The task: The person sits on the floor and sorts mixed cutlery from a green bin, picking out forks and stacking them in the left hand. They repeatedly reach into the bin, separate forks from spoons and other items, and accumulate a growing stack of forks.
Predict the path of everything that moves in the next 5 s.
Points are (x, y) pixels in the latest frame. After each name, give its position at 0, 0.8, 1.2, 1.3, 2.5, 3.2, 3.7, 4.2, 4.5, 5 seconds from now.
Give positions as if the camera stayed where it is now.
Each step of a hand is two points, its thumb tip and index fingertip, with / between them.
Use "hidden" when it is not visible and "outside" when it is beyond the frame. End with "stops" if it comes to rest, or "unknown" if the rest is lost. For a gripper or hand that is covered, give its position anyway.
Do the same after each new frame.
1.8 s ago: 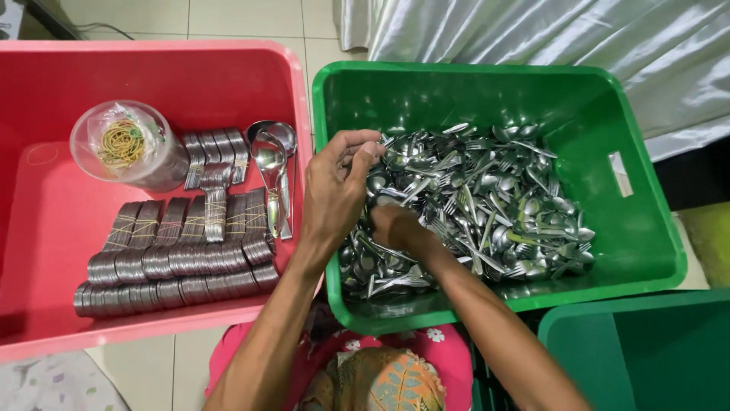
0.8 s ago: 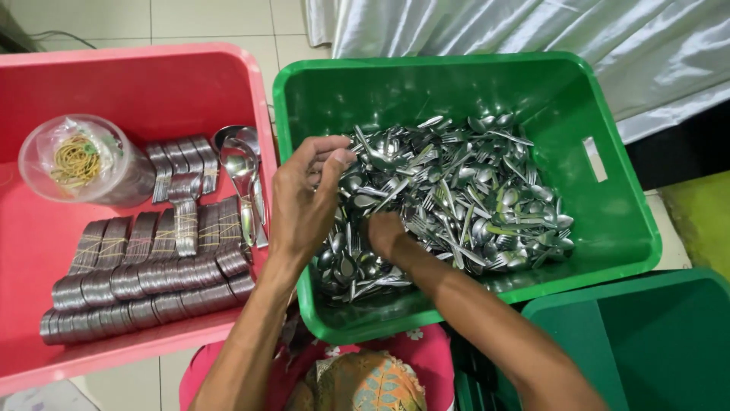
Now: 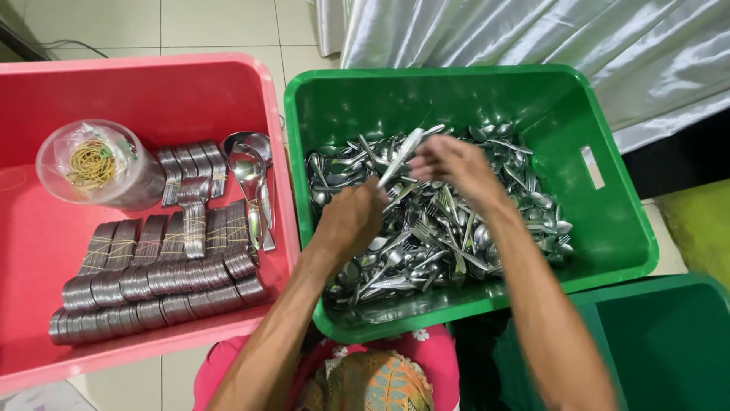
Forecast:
stack of steel cutlery: (391, 168) (371, 153) (362, 140) (351, 138) (343, 133) (334, 130) stops
left hand: (383, 203)/(379, 200) (369, 186)/(378, 180) (361, 169)/(377, 172) (351, 158)/(372, 163) (351, 155)/(367, 153) (343, 153)/(362, 151) stops
right hand: (435, 139)/(432, 147) (376, 203)/(416, 212) (393, 198)/(382, 179) (435, 172)/(433, 168) (424, 209)/(426, 204) (464, 177)/(458, 183) (421, 204)/(422, 213) (411, 217)/(414, 222) (418, 213)/(419, 217) (438, 202)/(486, 201)

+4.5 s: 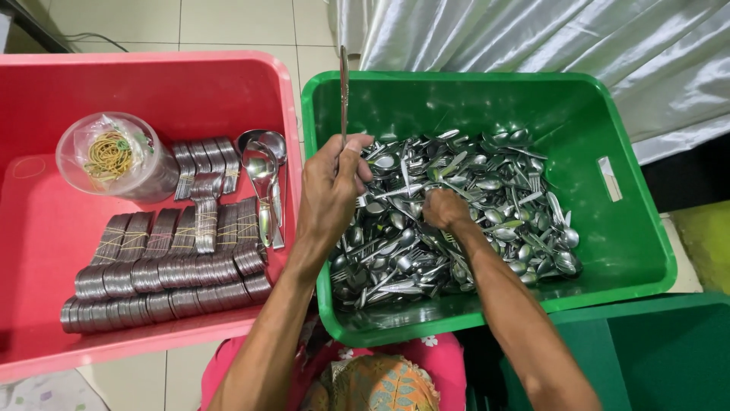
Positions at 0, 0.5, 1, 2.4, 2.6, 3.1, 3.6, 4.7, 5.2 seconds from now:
stack of steel cutlery: (343, 118) (344, 118) (345, 116) (368, 164) (371, 166) (373, 154) (350, 123) (361, 133) (384, 174)
left hand: (354, 144)/(373, 142) (353, 148)/(373, 144) (355, 145)/(373, 141) (377, 170)/(373, 163) (376, 169)/(374, 171) (378, 177)/(384, 184) (349, 141)/(360, 142) (355, 154)/(374, 160) (381, 201)/(383, 198)
right hand: (428, 209)/(428, 213) (448, 198)/(497, 198) (386, 189)/(410, 173) (395, 223)/(395, 207) (410, 218)/(412, 218) (389, 179)/(384, 177) (344, 228)/(339, 223) (359, 224)/(361, 227) (396, 158)/(401, 167)

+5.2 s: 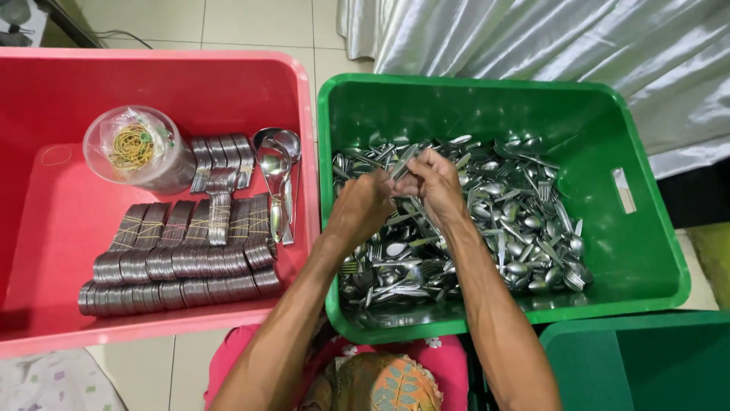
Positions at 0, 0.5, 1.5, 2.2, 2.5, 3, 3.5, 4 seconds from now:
stack of steel cutlery: (397, 171) (390, 149) (374, 140) (412, 170) (402, 162) (377, 144) (349, 142) (343, 139)
left hand: (393, 199)/(394, 196) (393, 176)/(392, 189) (374, 150)/(392, 142) (408, 185)/(412, 206) (400, 183)/(408, 198) (383, 163)/(402, 168) (359, 156)/(375, 156) (355, 152)/(369, 147)
right hand: (409, 157)/(414, 165) (393, 184)/(390, 185) (395, 163)/(391, 170) (425, 147)/(410, 142) (417, 149)/(396, 156) (351, 229)/(353, 221) (417, 189)/(412, 174) (368, 182)/(364, 173)

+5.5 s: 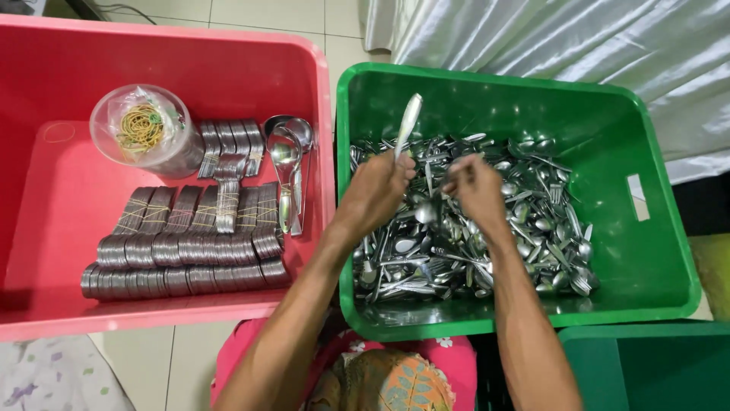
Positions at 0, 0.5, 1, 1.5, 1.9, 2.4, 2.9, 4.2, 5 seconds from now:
stack of steel cutlery: (401, 143) (436, 179) (386, 140) (389, 144) (408, 154) (440, 164) (449, 220) (451, 173) (406, 139)
left hand: (405, 170)/(415, 177) (432, 206)/(435, 214) (398, 161)/(417, 163) (401, 160)/(419, 163) (427, 169)/(436, 176) (439, 176)/(452, 191) (454, 234)/(447, 254) (437, 204)/(430, 209) (407, 168)/(424, 178)
right hand: (454, 171)/(450, 175) (463, 153)/(444, 149) (436, 208)/(444, 209) (471, 207)/(473, 210) (445, 201)/(442, 193) (474, 157)/(461, 151) (519, 133)/(497, 176) (441, 184)/(441, 188) (466, 192)/(464, 200)

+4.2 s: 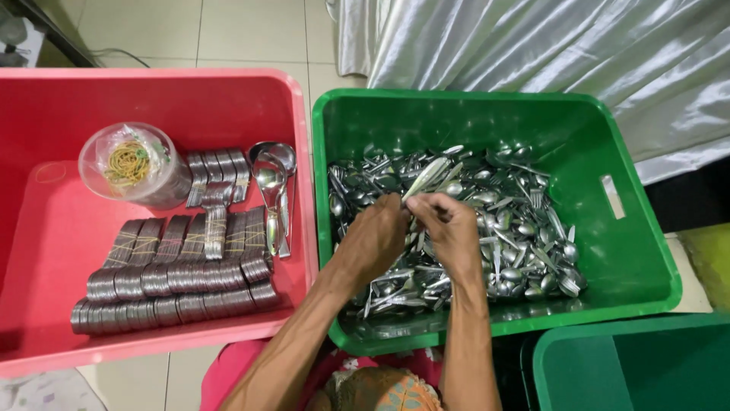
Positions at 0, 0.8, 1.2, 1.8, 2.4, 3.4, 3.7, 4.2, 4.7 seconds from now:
stack of steel cutlery: (417, 188) (369, 159) (368, 160) (371, 156) (358, 155) (372, 164) (369, 174) (372, 174) (353, 169)
left hand: (408, 218)/(402, 223) (372, 187)/(390, 195) (369, 183)/(388, 184) (374, 181)/(392, 184) (367, 178)/(385, 179) (377, 175)/(392, 179) (375, 176)/(393, 188) (378, 191)/(391, 192) (363, 173)/(375, 172)
right hand: (409, 199)/(410, 203) (441, 206)/(439, 213) (412, 225)/(420, 230) (410, 214)/(410, 206) (401, 186)/(398, 184) (387, 180)/(379, 173) (431, 196)/(431, 189) (415, 195)/(414, 196) (417, 173)/(411, 174)

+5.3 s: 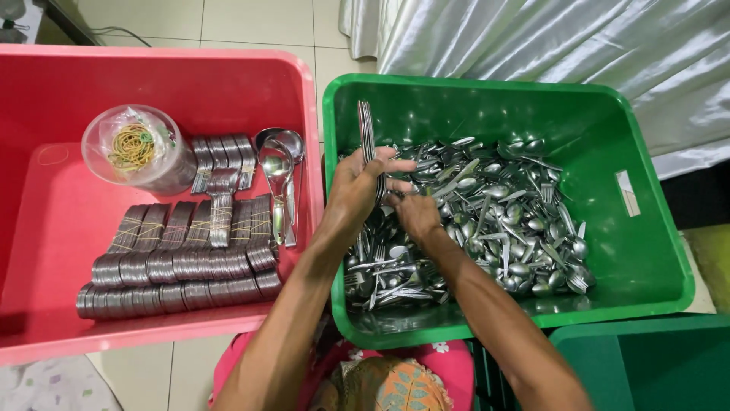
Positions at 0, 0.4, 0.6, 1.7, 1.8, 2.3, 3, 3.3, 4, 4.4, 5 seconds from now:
stack of steel cutlery: (370, 148) (368, 144) (360, 143) (396, 156) (397, 160) (383, 163) (380, 154) (380, 153) (388, 149) (443, 191) (445, 191)
steel spoon: hidden hidden hidden hidden hidden hidden hidden hidden (458, 194) (451, 215) hidden
left hand: (379, 155)/(390, 150) (379, 155)/(386, 147) (369, 151)/(377, 146) (399, 172)/(409, 173) (405, 171)/(415, 178) (398, 161)/(401, 159) (390, 152)/(402, 154) (391, 153)/(400, 155) (399, 156)/(410, 160) (447, 202)/(453, 218) (458, 207)/(451, 225)
right hand: (407, 205)/(404, 207) (409, 181)/(408, 180) (400, 159)/(388, 170) (417, 191)/(406, 186) (415, 193)/(407, 179) (421, 218)/(429, 222) (420, 228)/(430, 226) (421, 226)/(424, 228) (479, 220)/(477, 222) (481, 194)/(467, 199) (470, 168)/(465, 156)

